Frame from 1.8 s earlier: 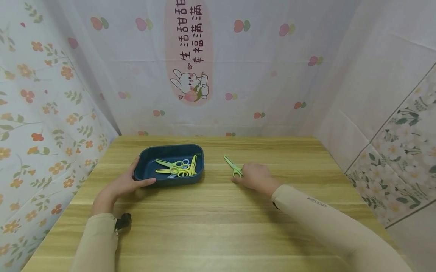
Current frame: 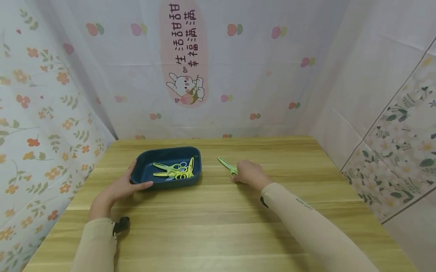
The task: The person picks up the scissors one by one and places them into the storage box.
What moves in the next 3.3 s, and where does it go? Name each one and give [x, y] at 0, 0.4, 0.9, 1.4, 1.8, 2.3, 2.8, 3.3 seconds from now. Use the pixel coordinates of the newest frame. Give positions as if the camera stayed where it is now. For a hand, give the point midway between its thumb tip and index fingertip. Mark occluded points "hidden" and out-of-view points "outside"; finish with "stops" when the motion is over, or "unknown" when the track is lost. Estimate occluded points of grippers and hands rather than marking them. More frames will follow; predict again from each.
light green scissors: [230, 168] [229, 166] [229, 167] [229, 165] [227, 161] [213, 148] [191, 149] [176, 158]
right hand: [238, 180] [238, 179] [239, 178] [239, 175] [237, 167] [222, 155] [202, 156] [185, 164]

